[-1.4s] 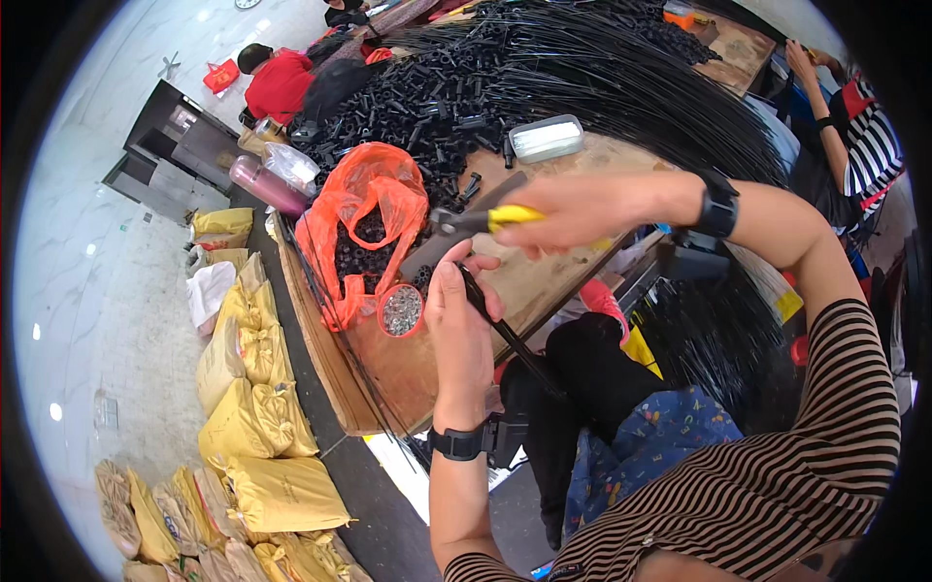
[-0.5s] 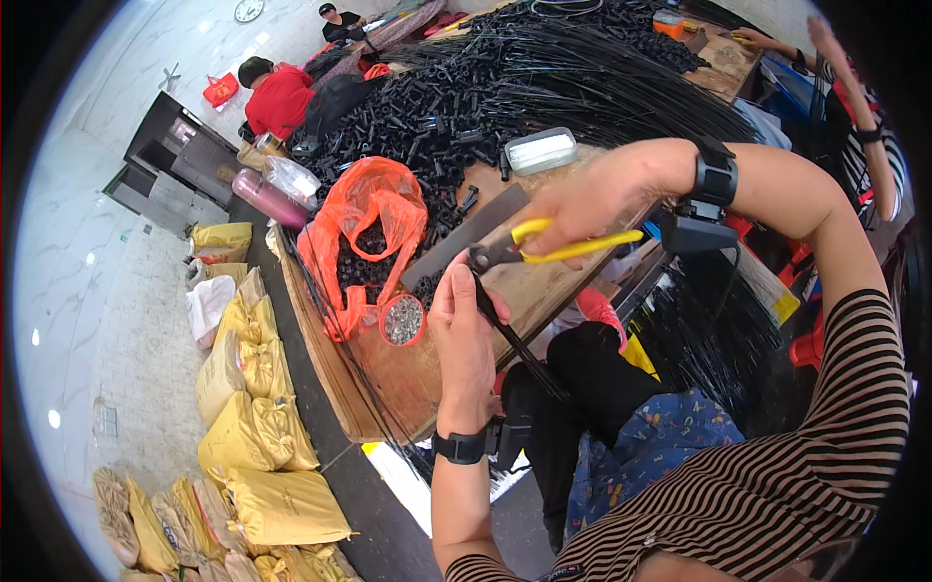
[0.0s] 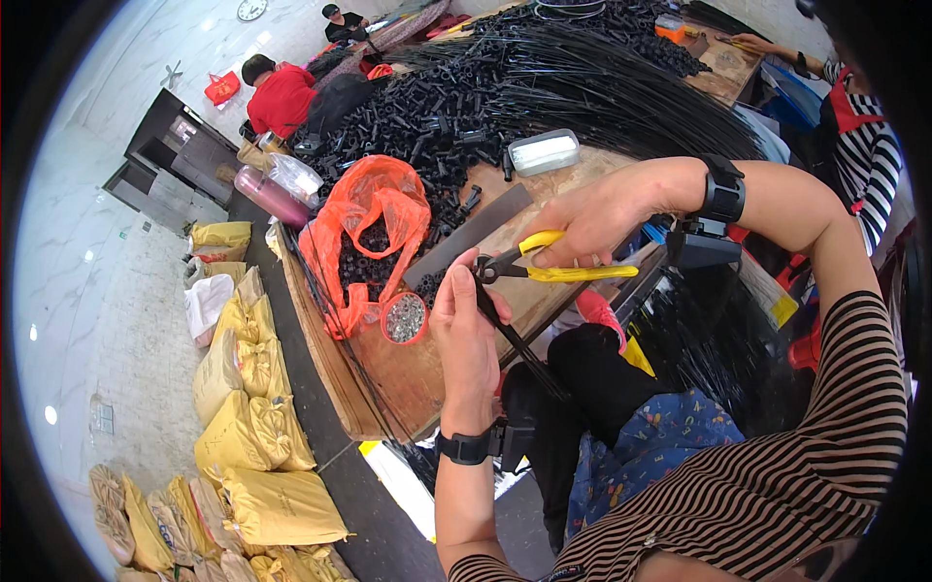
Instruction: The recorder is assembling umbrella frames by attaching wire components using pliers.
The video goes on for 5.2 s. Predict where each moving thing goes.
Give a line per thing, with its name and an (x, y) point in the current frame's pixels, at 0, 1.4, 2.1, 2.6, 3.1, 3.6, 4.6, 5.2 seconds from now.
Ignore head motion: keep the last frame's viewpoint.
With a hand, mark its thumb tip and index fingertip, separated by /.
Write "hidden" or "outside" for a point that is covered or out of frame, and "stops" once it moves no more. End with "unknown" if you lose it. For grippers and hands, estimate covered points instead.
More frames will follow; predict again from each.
yellow-handled pliers: (539, 260) (547, 277) (576, 316) (571, 321) (538, 283) (539, 271) (543, 275) (545, 277)
bundle of black umbrella ribs: (515, 339) (518, 341) (502, 357) (505, 350) (510, 344) (514, 364) stops
left hand: (458, 268)/(479, 253) (460, 272)/(486, 256) (421, 299)/(448, 280) (426, 291)/(455, 273) (440, 276)/(477, 259) (452, 292)/(482, 280) stops
right hand: (538, 265)/(542, 268) (545, 285)/(543, 290) (568, 311)/(572, 332) (566, 316)/(564, 335) (533, 290)/(548, 304) (537, 286)/(557, 283) (539, 286)/(548, 289) (542, 291)/(547, 288)

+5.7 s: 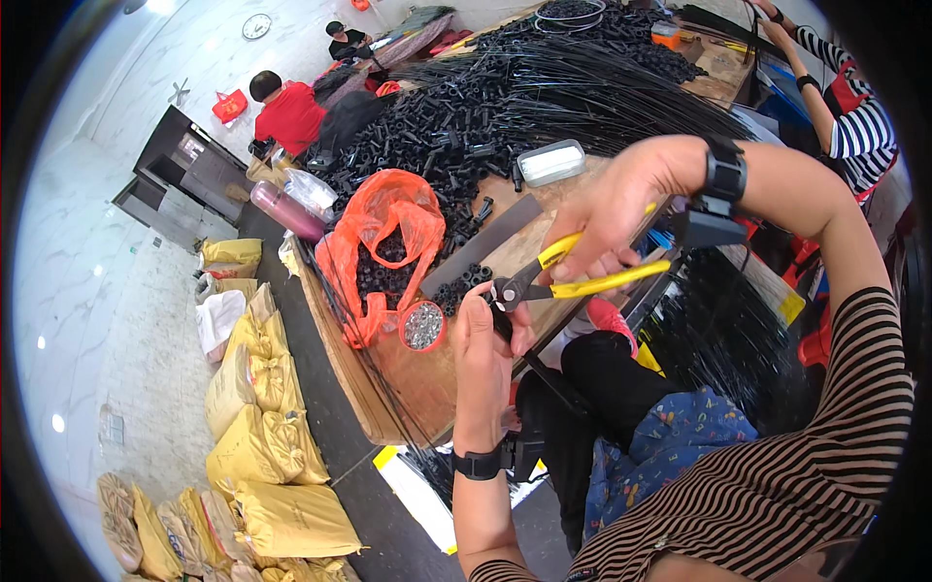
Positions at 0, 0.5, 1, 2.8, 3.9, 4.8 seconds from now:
yellow-handled pliers: (562, 272) (561, 286) (560, 287) (580, 318) (572, 338) (575, 330)
right hand: (559, 281)/(559, 287) (558, 294)/(569, 298) (558, 294)/(565, 300) (575, 319)/(600, 346) (574, 338)/(576, 364) (572, 338)/(569, 352)

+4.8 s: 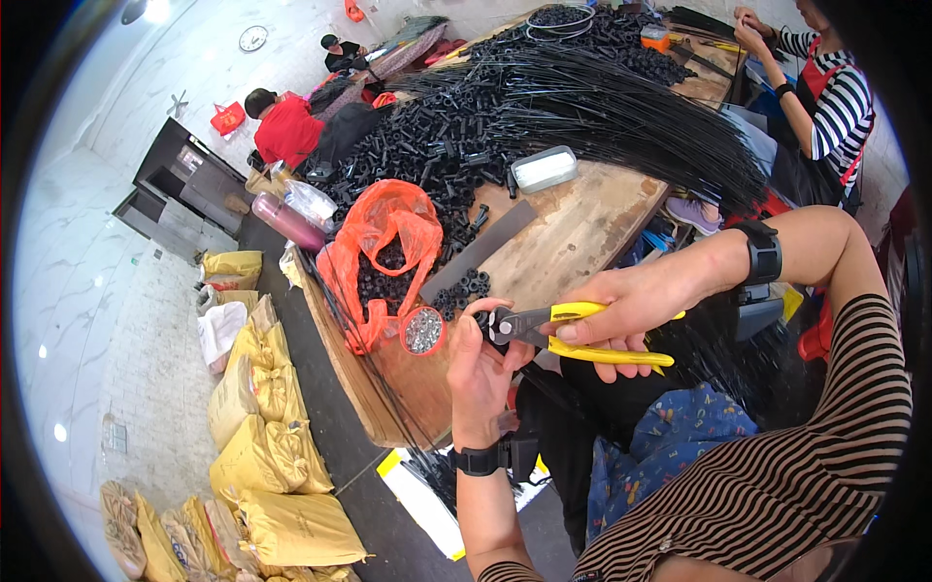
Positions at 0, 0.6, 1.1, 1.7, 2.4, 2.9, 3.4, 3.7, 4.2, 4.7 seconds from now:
yellow-handled pliers: (566, 329) (566, 319) (564, 320) (563, 314) (562, 322) (561, 324) (557, 262) (541, 283) (528, 289) (525, 249)
bundle of black umbrella ribs: (527, 377) (530, 373) (529, 373) (528, 372) (525, 374) (525, 371) (514, 373) (515, 373) (517, 373) (527, 358)
left hand: (456, 316)/(500, 301) (467, 317)/(506, 295) (464, 318)/(505, 297) (462, 315)/(501, 293) (458, 319)/(499, 297) (458, 314)/(499, 296) (433, 324)/(466, 301) unknown
right hand: (564, 336)/(563, 351) (559, 320)/(584, 343) (558, 323)/(580, 344) (560, 318)/(575, 336) (561, 327)/(579, 342) (561, 332)/(570, 349) (574, 297)/(567, 275) (553, 297)/(541, 281) (547, 297)/(536, 285) (533, 279)/(526, 257)

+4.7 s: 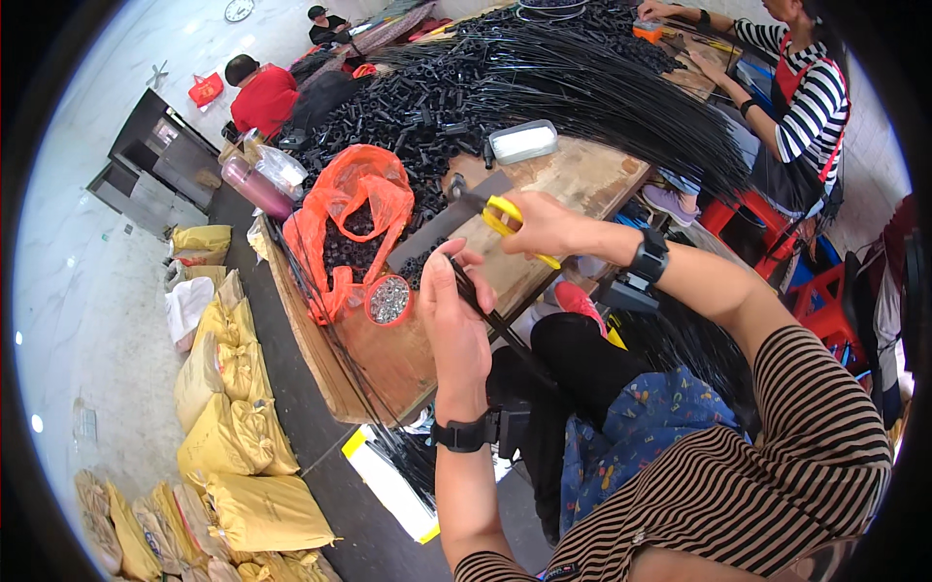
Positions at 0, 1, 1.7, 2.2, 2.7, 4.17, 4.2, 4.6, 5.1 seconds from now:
yellow-handled pliers: (502, 217) (491, 196) (488, 211) (487, 210) (491, 215) (476, 224) stops
left hand: (433, 259)/(461, 242) (448, 241)/(476, 232) (444, 247)/(461, 225) (447, 248)/(464, 225) (448, 251)/(479, 226) (428, 261)/(462, 234) (428, 261)/(462, 234) (438, 259)/(463, 238) (431, 263)/(458, 234)
right hand: (509, 248)/(503, 226) (491, 228)/(487, 217) (476, 242)/(471, 234) (476, 245)/(471, 227) (484, 257)/(472, 230) (467, 262)/(453, 235) (467, 264)/(453, 236) (468, 252)/(454, 223) (464, 260)/(458, 240)

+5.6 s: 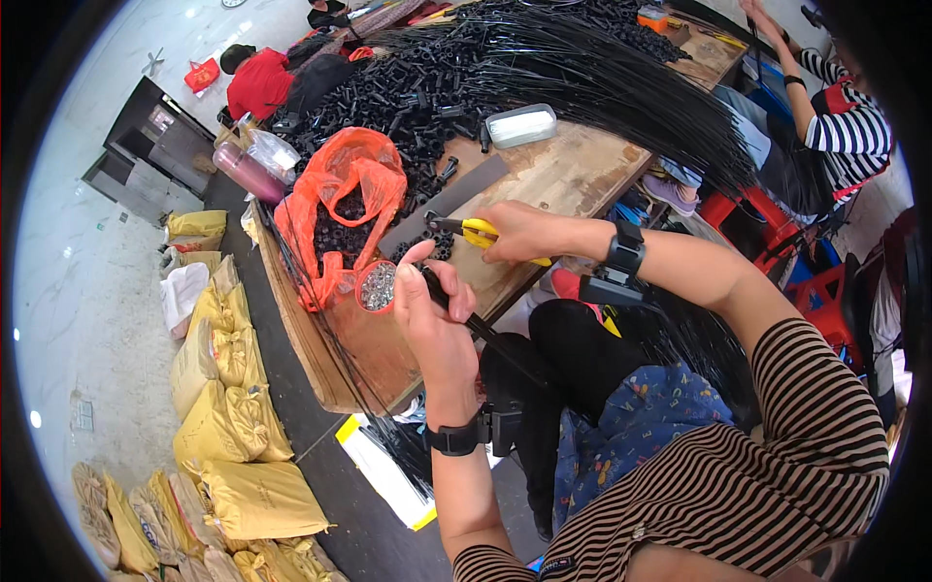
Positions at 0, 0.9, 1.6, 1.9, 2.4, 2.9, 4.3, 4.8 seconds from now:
yellow-handled pliers: (479, 231) (517, 254) (514, 247) (516, 247) (518, 252) (514, 251) (470, 207) (470, 211)
left hand: (395, 267)/(429, 242) (412, 262)/(446, 238) (418, 261)/(448, 241) (419, 261)/(450, 240) (418, 261)/(451, 240) (409, 266)/(446, 243) (408, 259)/(430, 237) (421, 251)/(441, 228)
right hand: (488, 258)/(485, 241) (513, 262)/(528, 278) (511, 255)/(530, 267) (511, 256)/(532, 264) (511, 259)/(531, 268) (506, 258)/(526, 265) (451, 237)/(446, 213) (446, 239)/(446, 216)

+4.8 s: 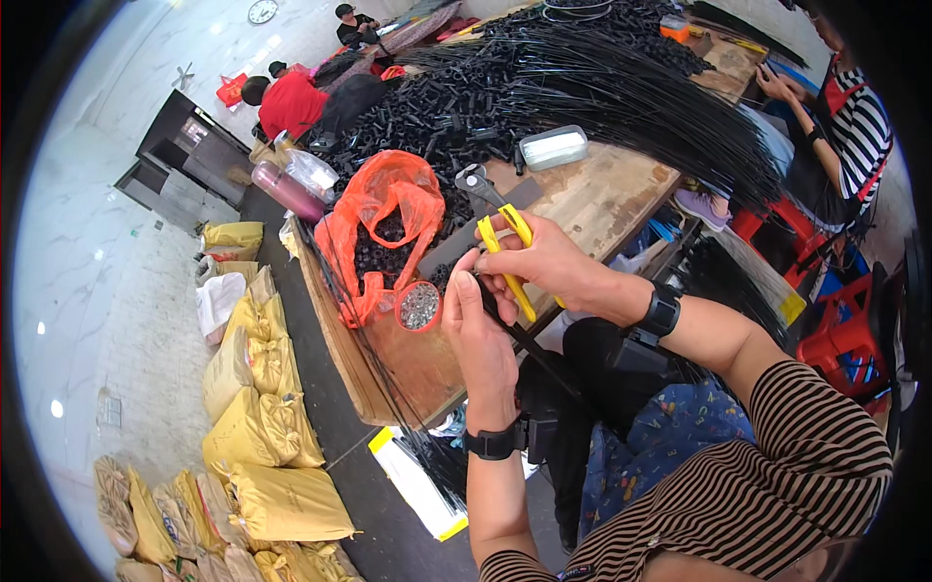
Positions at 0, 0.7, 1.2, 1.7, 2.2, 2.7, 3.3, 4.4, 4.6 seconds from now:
yellow-handled pliers: (504, 236) (497, 240) (495, 244) (495, 246) (484, 252) (471, 272) (411, 296) (441, 273) (450, 273)
bundle of black umbrella ribs: (523, 338) (518, 341) (515, 344) (515, 344) (500, 359) (465, 398) (461, 395) (478, 379) (485, 374)
left hand: (458, 275)/(477, 252) (452, 279)/(476, 259) (448, 283)/(473, 262) (448, 284)/(474, 261) (425, 308)/(451, 284) (378, 369)/(401, 343) (382, 366)/(405, 340) (402, 337)/(419, 312) (408, 329)/(428, 302)
right hand: (482, 264)/(481, 240) (478, 272)/(477, 245) (477, 277)/(474, 252) (475, 282)/(470, 254) (486, 290)/(477, 266) (486, 289)/(474, 271) (436, 299)/(425, 288) (441, 307)/(436, 287) (442, 295)/(440, 266)

